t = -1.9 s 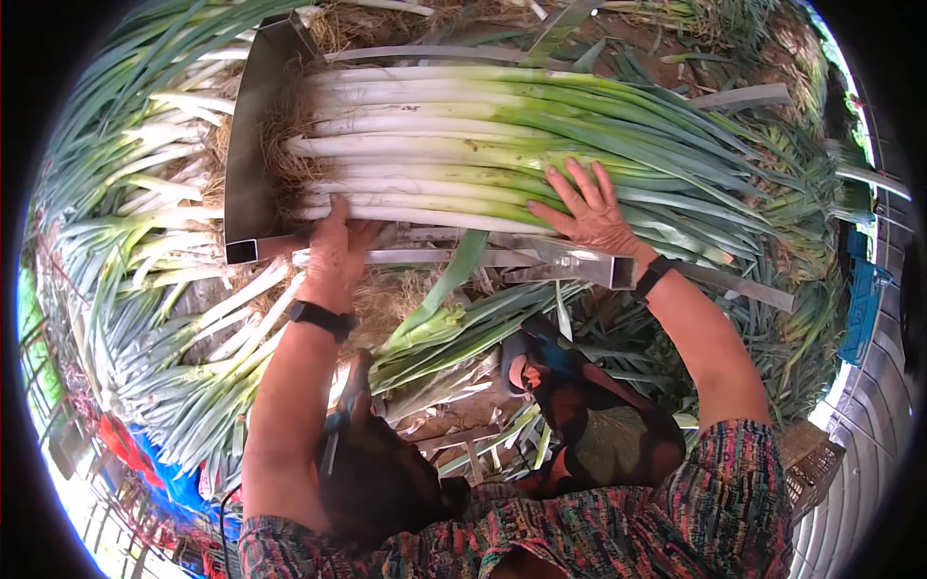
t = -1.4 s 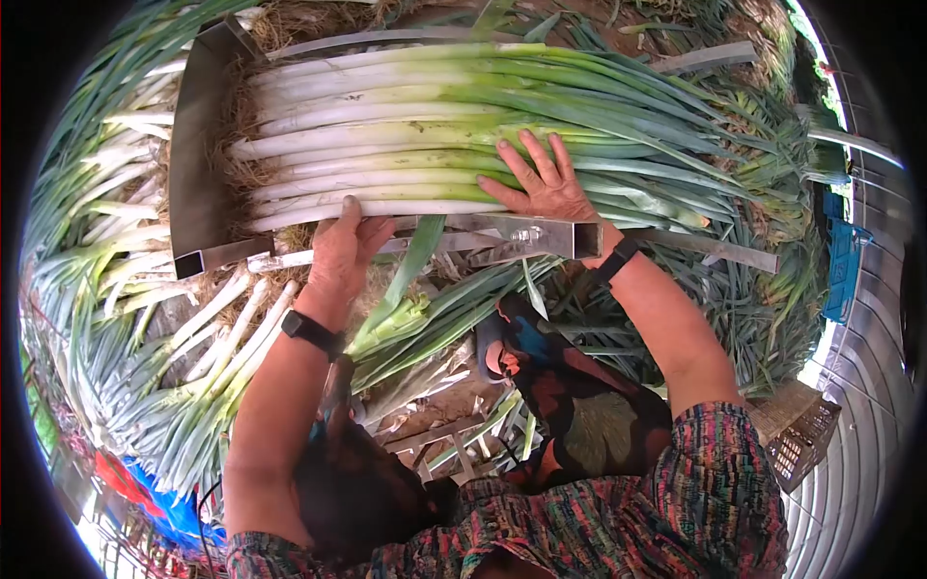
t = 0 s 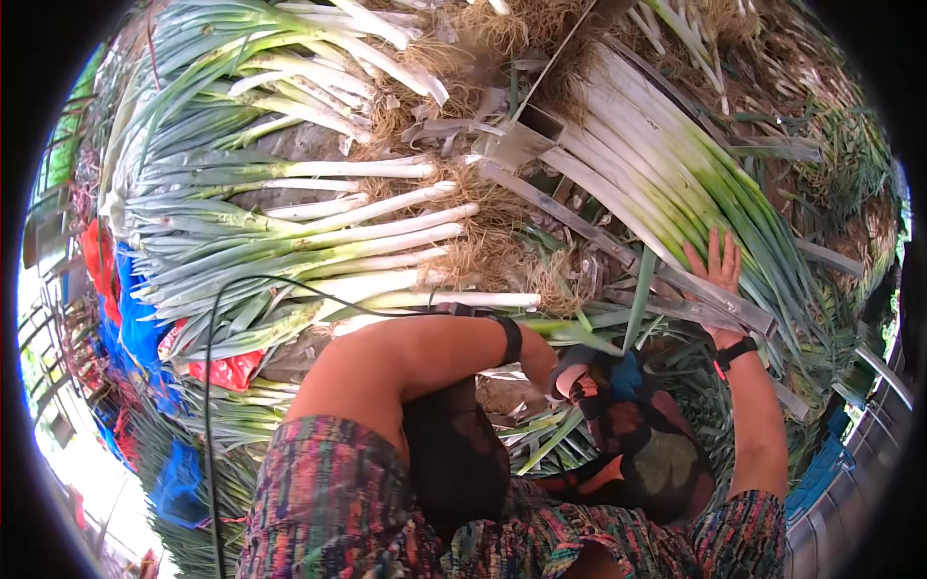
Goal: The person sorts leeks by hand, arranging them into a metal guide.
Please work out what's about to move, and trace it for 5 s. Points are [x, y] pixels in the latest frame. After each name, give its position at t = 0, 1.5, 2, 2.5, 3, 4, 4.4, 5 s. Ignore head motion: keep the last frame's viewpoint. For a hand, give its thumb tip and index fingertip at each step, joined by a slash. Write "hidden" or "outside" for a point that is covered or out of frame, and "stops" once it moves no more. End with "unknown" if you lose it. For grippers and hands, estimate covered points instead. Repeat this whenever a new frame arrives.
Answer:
long slender leek: [297, 211] [297, 211] [297, 211] [281, 196] [185, 43] hidden hidden [769, 552]
bunch of leeks: [326, 253] [318, 304] [306, 281] [306, 281] [306, 281] hidden hidden hidden
left hand: [553, 404]/[557, 389] [367, 306]/[358, 283] [343, 223]/[340, 222] [326, 195]/[328, 189] unknown
right hand: [682, 279]/[687, 241] [706, 357]/[721, 331] [705, 363]/[719, 338] [697, 368]/[707, 343] [729, 383]/[740, 366] unknown

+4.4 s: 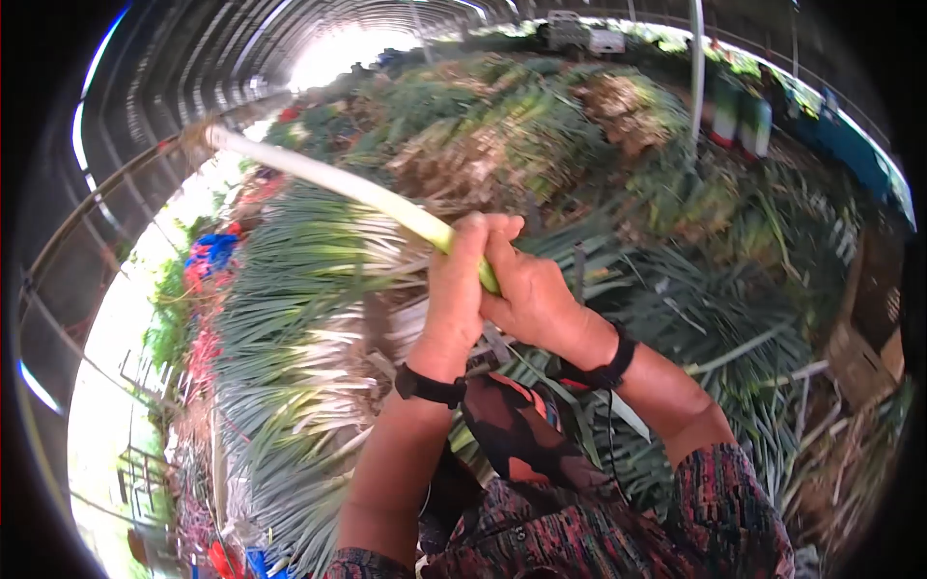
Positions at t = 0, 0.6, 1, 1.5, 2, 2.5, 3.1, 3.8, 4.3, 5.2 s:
long slender leek: [420, 224] [560, 258] [506, 274] [474, 304] [439, 257] [444, 294] [454, 328] [453, 320] [452, 318] [441, 330]
left hand: [464, 212]/[499, 221] [472, 216]/[503, 213] [456, 219]/[474, 224] [385, 267]/[398, 269] [432, 364]/[430, 364] [460, 363]/[455, 355] [494, 431]/[496, 429] [449, 348]/[445, 338] [449, 344]/[444, 338] [398, 349]/[412, 358]
right hand: [483, 290]/[485, 249] [589, 320]/[552, 320] [548, 330]/[539, 332] [552, 339]/[544, 336] [485, 250]/[482, 243] [474, 299]/[473, 299] [482, 332]/[478, 330] [480, 323]/[482, 321] [492, 312]/[491, 310] [431, 340]/[430, 343]

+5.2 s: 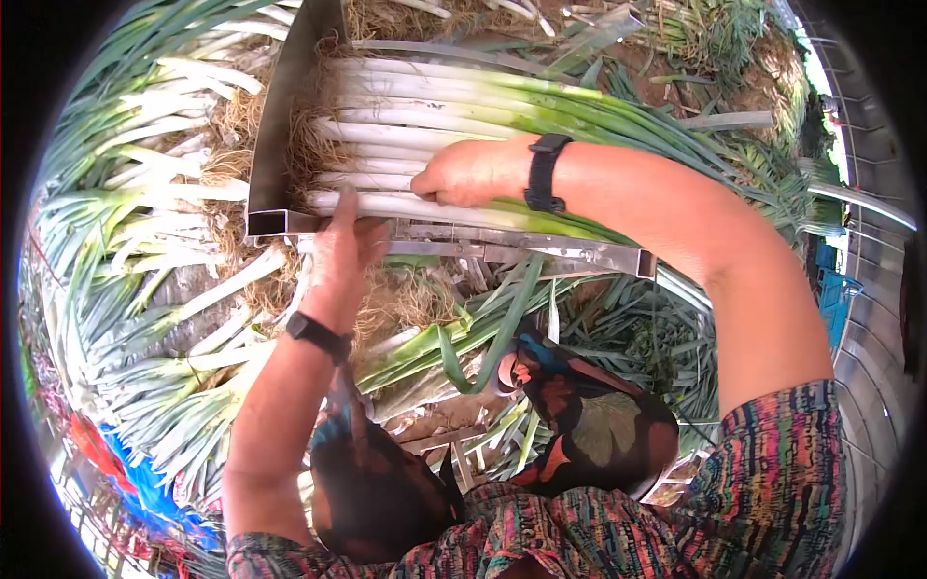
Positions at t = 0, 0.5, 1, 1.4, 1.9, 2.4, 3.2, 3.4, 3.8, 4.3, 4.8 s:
long slender leek: [500, 219] [500, 221] [477, 220] [479, 220] [436, 220] [425, 223] [515, 214] [516, 213] [510, 223] [495, 227] [510, 228]
left hand: [349, 186]/[368, 203] [356, 201]/[370, 204] [350, 203]/[362, 197] [350, 205]/[355, 201] [345, 200]/[357, 192] [344, 209]/[350, 206] [418, 199]/[432, 223] [503, 227]/[500, 229] [509, 224]/[503, 229] [507, 219]/[504, 217] [502, 200]/[503, 207]
right hand: [442, 199]/[434, 199] [423, 203]/[401, 182] [370, 208]/[356, 194] [381, 202]/[367, 191] [380, 196]/[368, 182] [369, 196]/[359, 184] [645, 275]/[644, 244] [593, 263]/[589, 237] [582, 252]/[577, 226] [570, 248]/[571, 228] [570, 245]/[568, 224]

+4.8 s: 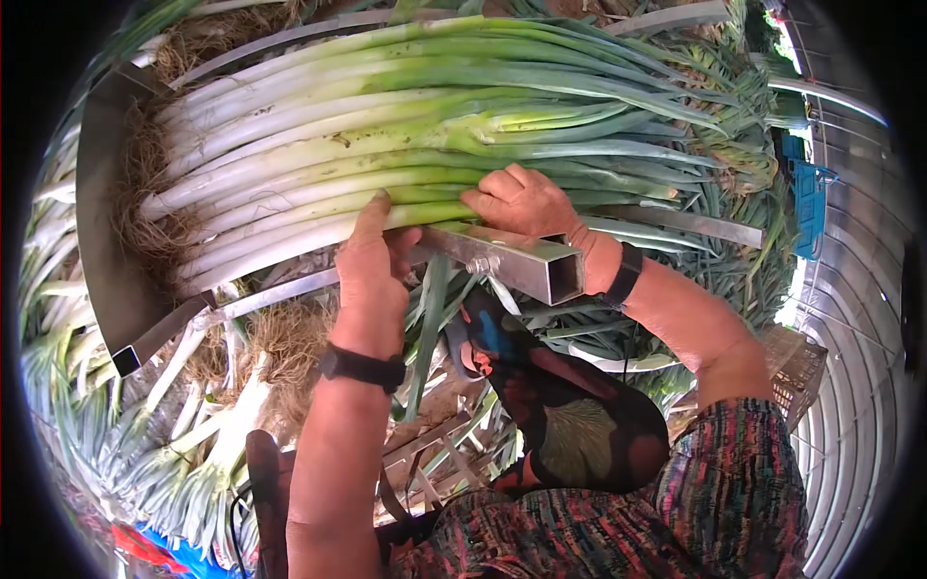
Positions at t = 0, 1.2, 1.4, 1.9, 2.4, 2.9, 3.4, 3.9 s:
long slender leek: [413, 216] [415, 216] [418, 216] [414, 220] [405, 218] [391, 216] [396, 219] [402, 219]
thick leek with dirt marks: [369, 140] [369, 140] [369, 140] [369, 140] [369, 140] [359, 141] [372, 191] [377, 187]
left hand: [379, 196]/[387, 201] [392, 201]/[392, 205] [395, 206]/[392, 205] [391, 205]/[390, 204] [380, 200]/[383, 207] [250, 244]/[283, 244] [238, 267]/[272, 275] [253, 120]/[226, 90]
right hand: [485, 225]/[473, 200] [470, 230]/[475, 208] [486, 226]/[475, 203] [480, 231]/[479, 211] [482, 226]/[476, 211] [421, 150]/[386, 121] [433, 201]/[398, 168] [386, 110]/[368, 61]

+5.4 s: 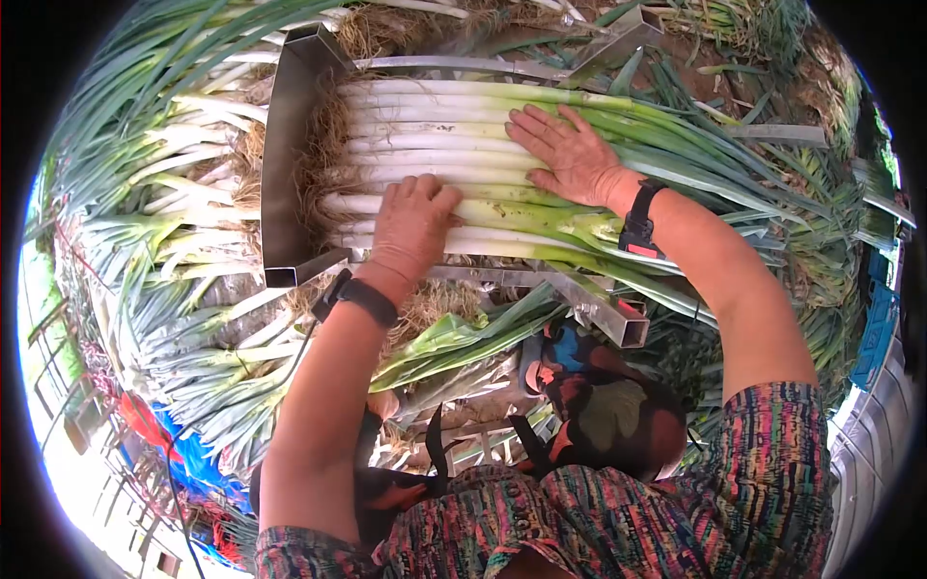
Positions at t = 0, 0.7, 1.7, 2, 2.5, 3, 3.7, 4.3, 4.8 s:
bunch of leeks: hidden hidden [300, 375] [300, 375] [306, 372] [241, 417] hidden hidden [821, 413]
left hand: [455, 218]/[453, 201] [477, 199]/[455, 135] [474, 261]/[465, 209] [312, 379]/[303, 354] [332, 372]/[319, 350] [265, 425]/[240, 403] unknown
right hand: [531, 172]/[510, 129] [530, 169]/[514, 126] [629, 229]/[633, 184] [709, 274]/[721, 239] [696, 361]/[712, 328] [716, 420]/[722, 390] unknown

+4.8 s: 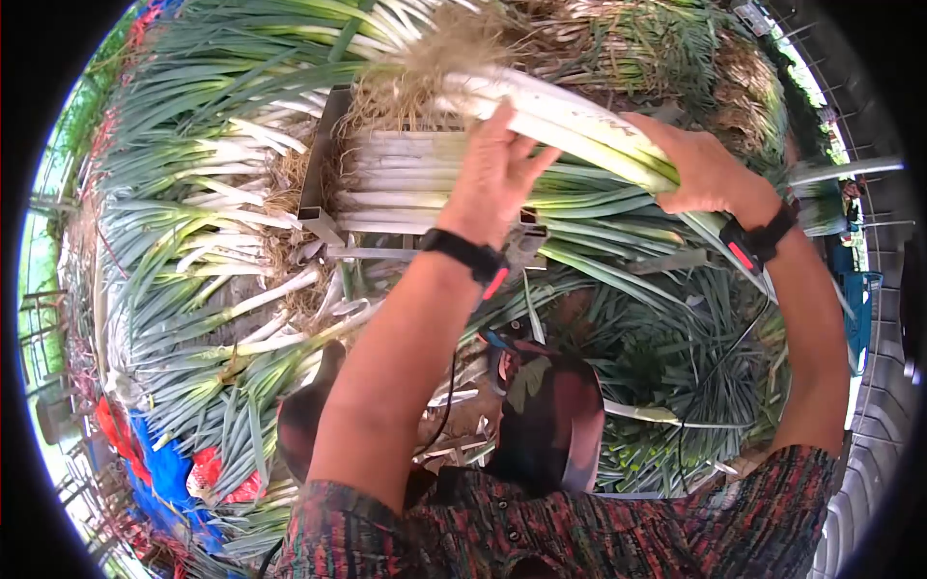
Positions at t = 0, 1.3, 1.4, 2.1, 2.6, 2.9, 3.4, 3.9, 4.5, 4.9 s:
bunch of leeks: [601, 142] [466, 167] [465, 168] [459, 170] [458, 170] [467, 170] [482, 171] [468, 182] [455, 166] [455, 166]
left hand: [515, 102]/[527, 102] [362, 181]/[364, 186] [362, 180]/[363, 185] [359, 176]/[361, 190] [380, 158]/[370, 136] [391, 156]/[389, 147] [393, 156]/[391, 147] [396, 153]/[387, 146] [292, 371]/[291, 370] [318, 399]/[306, 386]
right hand: [665, 197]/[628, 116] [443, 155]/[441, 152] [441, 153]/[443, 151] [462, 175]/[450, 148] [455, 146]/[453, 148] [459, 156]/[458, 151] [535, 167]/[541, 155] [526, 161]/[526, 140] [447, 297]/[432, 276] [392, 350]/[365, 340]

